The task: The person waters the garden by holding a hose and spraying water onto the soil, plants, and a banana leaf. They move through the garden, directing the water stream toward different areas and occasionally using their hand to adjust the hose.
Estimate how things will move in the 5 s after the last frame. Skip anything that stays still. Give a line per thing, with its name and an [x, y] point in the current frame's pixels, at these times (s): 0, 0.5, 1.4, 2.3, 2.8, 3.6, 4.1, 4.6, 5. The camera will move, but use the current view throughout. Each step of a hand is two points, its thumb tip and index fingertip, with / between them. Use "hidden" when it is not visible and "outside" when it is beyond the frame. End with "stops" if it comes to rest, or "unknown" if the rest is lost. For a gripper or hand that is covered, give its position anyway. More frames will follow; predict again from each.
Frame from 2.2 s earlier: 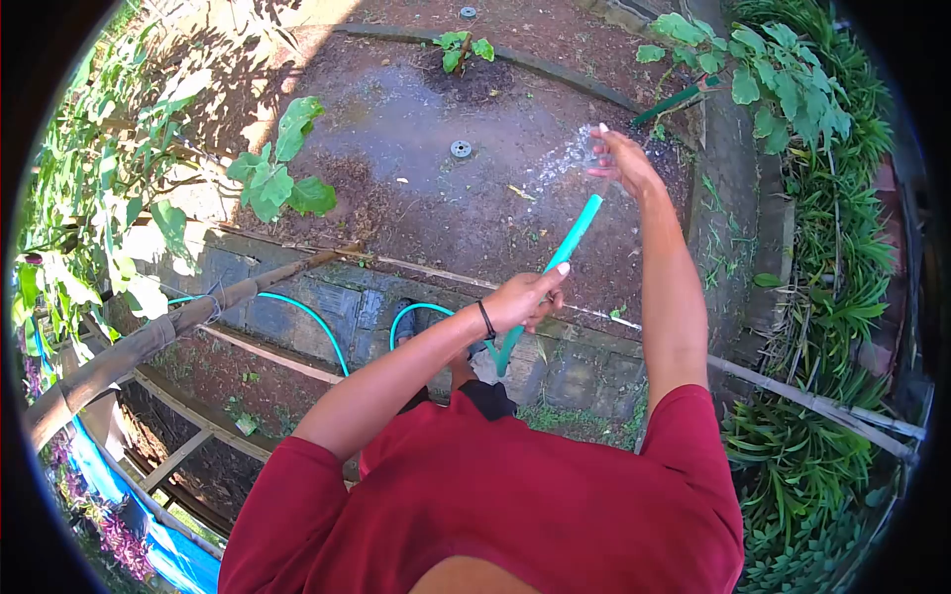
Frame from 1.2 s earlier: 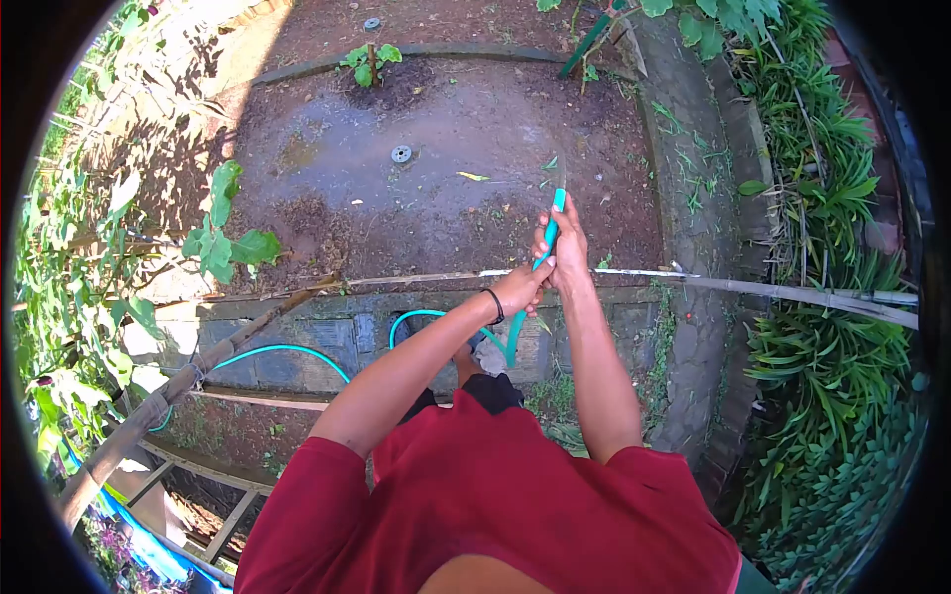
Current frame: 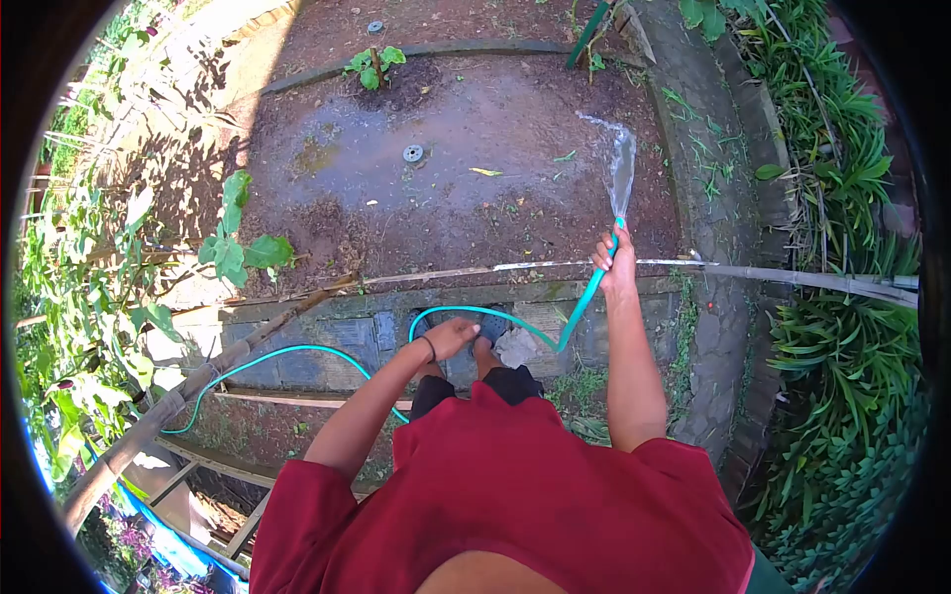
green garden hose: [585, 298] [591, 321] [538, 335] [473, 289] [442, 337] [317, 426] [315, 420] [305, 426] [289, 432]
left hand: [478, 328]/[470, 327] [415, 400]/[412, 405] [410, 392]/[409, 396] [403, 395]/[407, 400] [408, 407]/[411, 409] [397, 453]/[405, 453] [382, 459]/[393, 458] [380, 457]/[391, 457] [366, 452]/[374, 450]
right hand: [619, 224]/[618, 222] [614, 252]/[614, 247] [510, 258]/[495, 245] [409, 229]/[399, 227] [379, 323]/[367, 318] [253, 400]/[251, 392] [258, 396]/[254, 390] [251, 403]/[248, 397] [233, 411]/[232, 408]

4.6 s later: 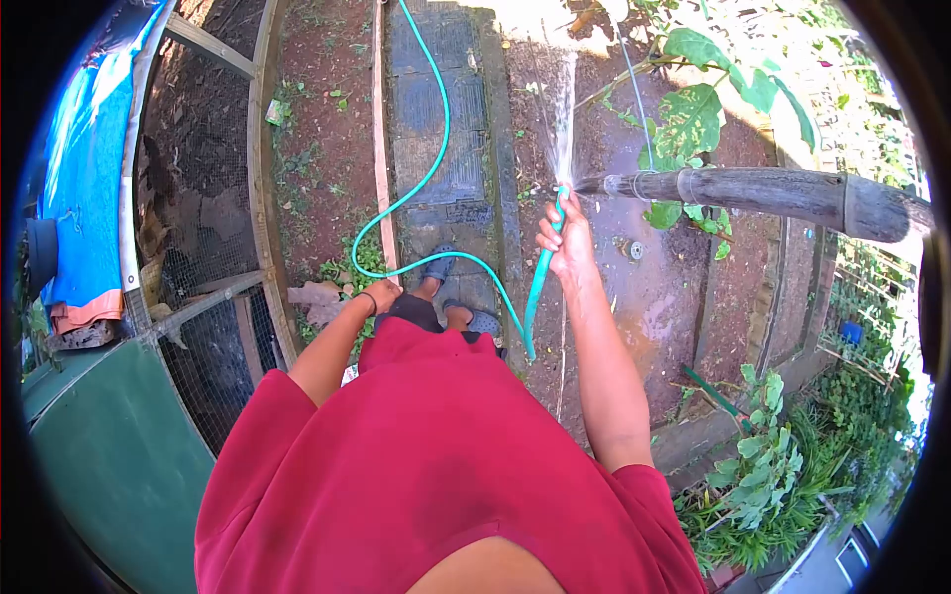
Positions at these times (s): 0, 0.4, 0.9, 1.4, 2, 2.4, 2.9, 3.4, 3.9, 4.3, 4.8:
green garden hose: [538, 282] [538, 265] [530, 236] [521, 235] [522, 249] [528, 257] [521, 254] [521, 257] [527, 258] [524, 277] [519, 277]
left hand: [402, 287]/[397, 294] [412, 274]/[405, 275] [395, 286]/[391, 290] [385, 287]/[380, 292] [384, 286]/[378, 289] [392, 283]/[390, 286] [520, 168]/[531, 188] [522, 193]/[542, 232] [532, 225]/[551, 251] [528, 245]/[551, 267] [528, 240]/[547, 260]
right hand: [565, 197]/[562, 183] [564, 170]/[562, 162] [551, 136]/[553, 135] [549, 136]/[553, 136] [554, 147]/[556, 144] [557, 157]/[558, 152] [548, 155]/[548, 145] [561, 152]/[562, 146] [557, 146]/[557, 140] [547, 164]/[546, 156] [560, 160]/[558, 150]

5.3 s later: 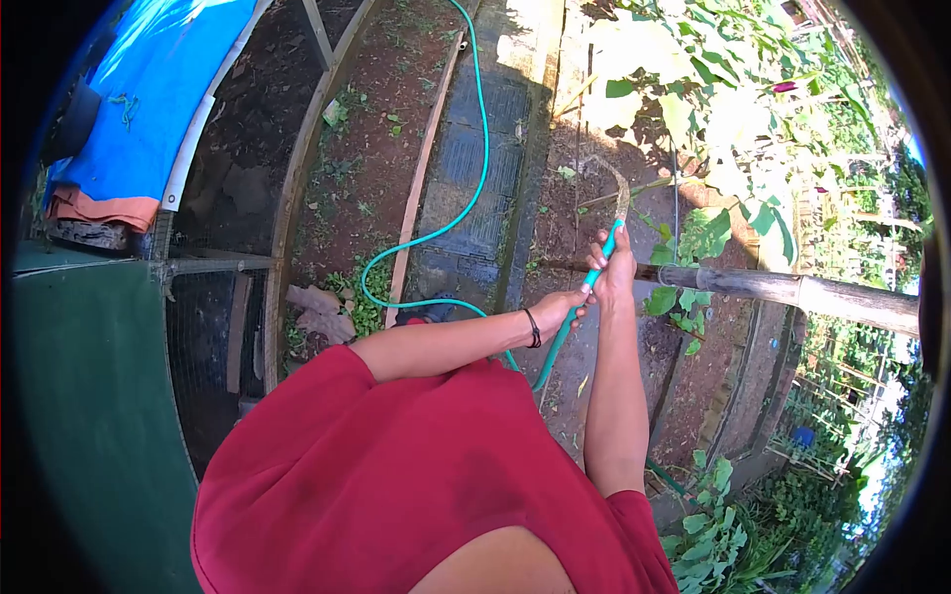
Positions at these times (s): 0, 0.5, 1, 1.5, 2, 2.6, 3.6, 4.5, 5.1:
green garden hose: [566, 324] [567, 333] [580, 339] [530, 315] [505, 253] [432, 97] [421, 4] outside outside
left hand: [587, 285]/[593, 306] [598, 300]/[598, 312] [526, 362]/[515, 362] [487, 355]/[482, 351] [399, 296]/[404, 295] [338, 121]/[347, 132] [313, 40]/[322, 51] outside outside
right hand: [622, 227]/[617, 221] [634, 236]/[628, 227] [589, 256]/[583, 247] [510, 228]/[502, 221] [480, 157]/[472, 150] [424, 47]/[421, 44] outside outside outside

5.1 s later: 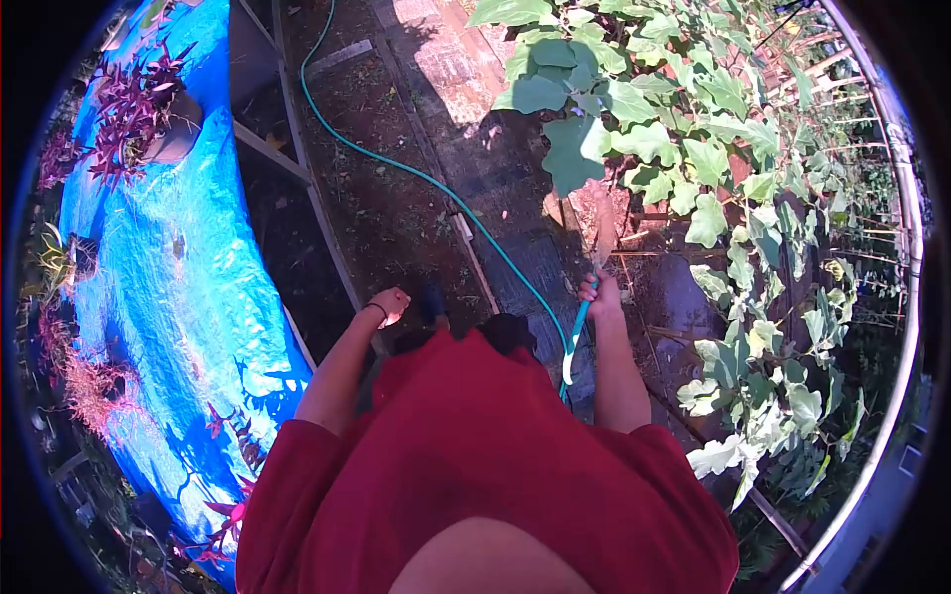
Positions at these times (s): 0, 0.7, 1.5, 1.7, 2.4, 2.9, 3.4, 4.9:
green garden hose: [575, 333] [587, 347] [586, 360] stops
left hand: [408, 301]/[404, 302] [410, 336]/[404, 336] [413, 339]/[409, 342] [416, 337]/[411, 338] [411, 347]/[405, 345] stops
right hand: [596, 267]/[596, 271] [603, 285]/[603, 280] [605, 303]/[604, 303] [599, 301]/[598, 298] [600, 300]/[599, 296] [602, 303]/[602, 296] [597, 297]/[594, 288] [593, 304]/[590, 295]

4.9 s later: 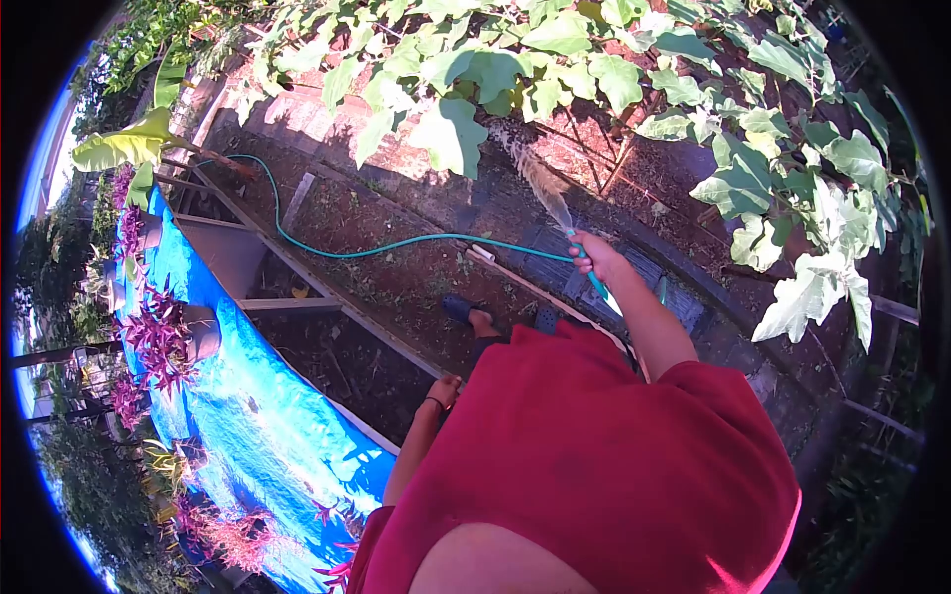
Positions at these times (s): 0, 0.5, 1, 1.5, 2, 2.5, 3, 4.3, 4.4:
green garden hose: [600, 290] [602, 283] [602, 283] [599, 272] [595, 273] [604, 286] [629, 296] [468, 245] [457, 240]
left hand: [461, 376]/[458, 379] [460, 381]/[458, 385] [459, 377]/[457, 377] [459, 377]/[456, 379] [459, 378]/[459, 380] [459, 377]/[458, 379] [458, 381]/[455, 383] [366, 314]/[372, 315] [338, 308]/[347, 308]
right hand: [571, 238]/[566, 233] [583, 225]/[580, 219] [583, 221]/[579, 216] [571, 207]/[567, 202] [571, 210]/[572, 211] [588, 227]/[588, 227] [631, 236]/[631, 245] [428, 175]/[425, 179] [418, 169]/[415, 174]

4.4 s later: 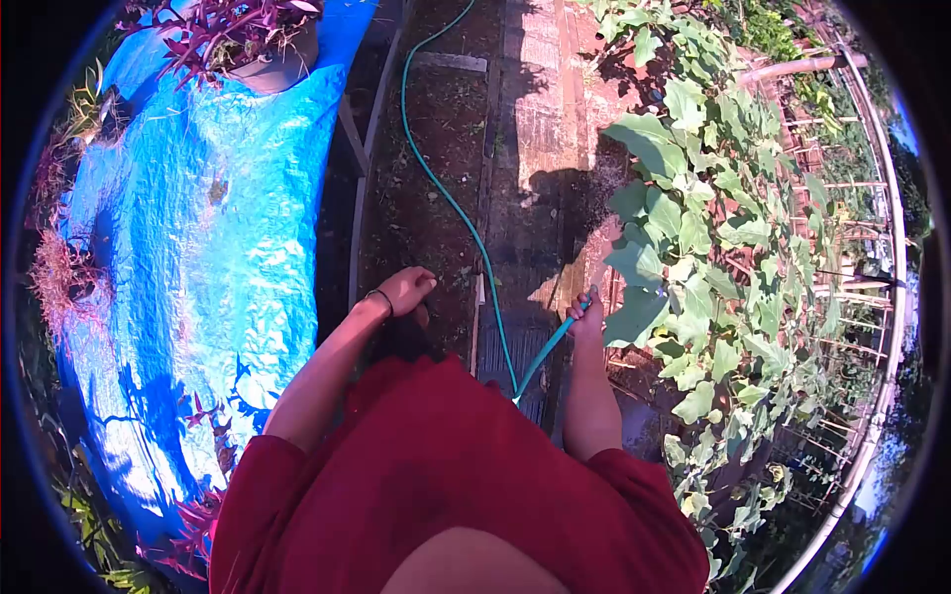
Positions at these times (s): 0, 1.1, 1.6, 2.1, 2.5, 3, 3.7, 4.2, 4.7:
green garden hose: [542, 355] [550, 262] [555, 233] [566, 213] [569, 193] stops
left hand: [432, 285]/[429, 283] [401, 237]/[398, 233] [432, 167]/[425, 168] [433, 144]/[422, 152] [451, 108]/[442, 116] [422, 132]/[412, 138] [410, 139]/[402, 147] stops
right hand: [594, 287]/[590, 287] [592, 191]/[588, 200] [595, 184]/[590, 189] [600, 172]/[598, 171] [597, 155]/[595, 154] stops

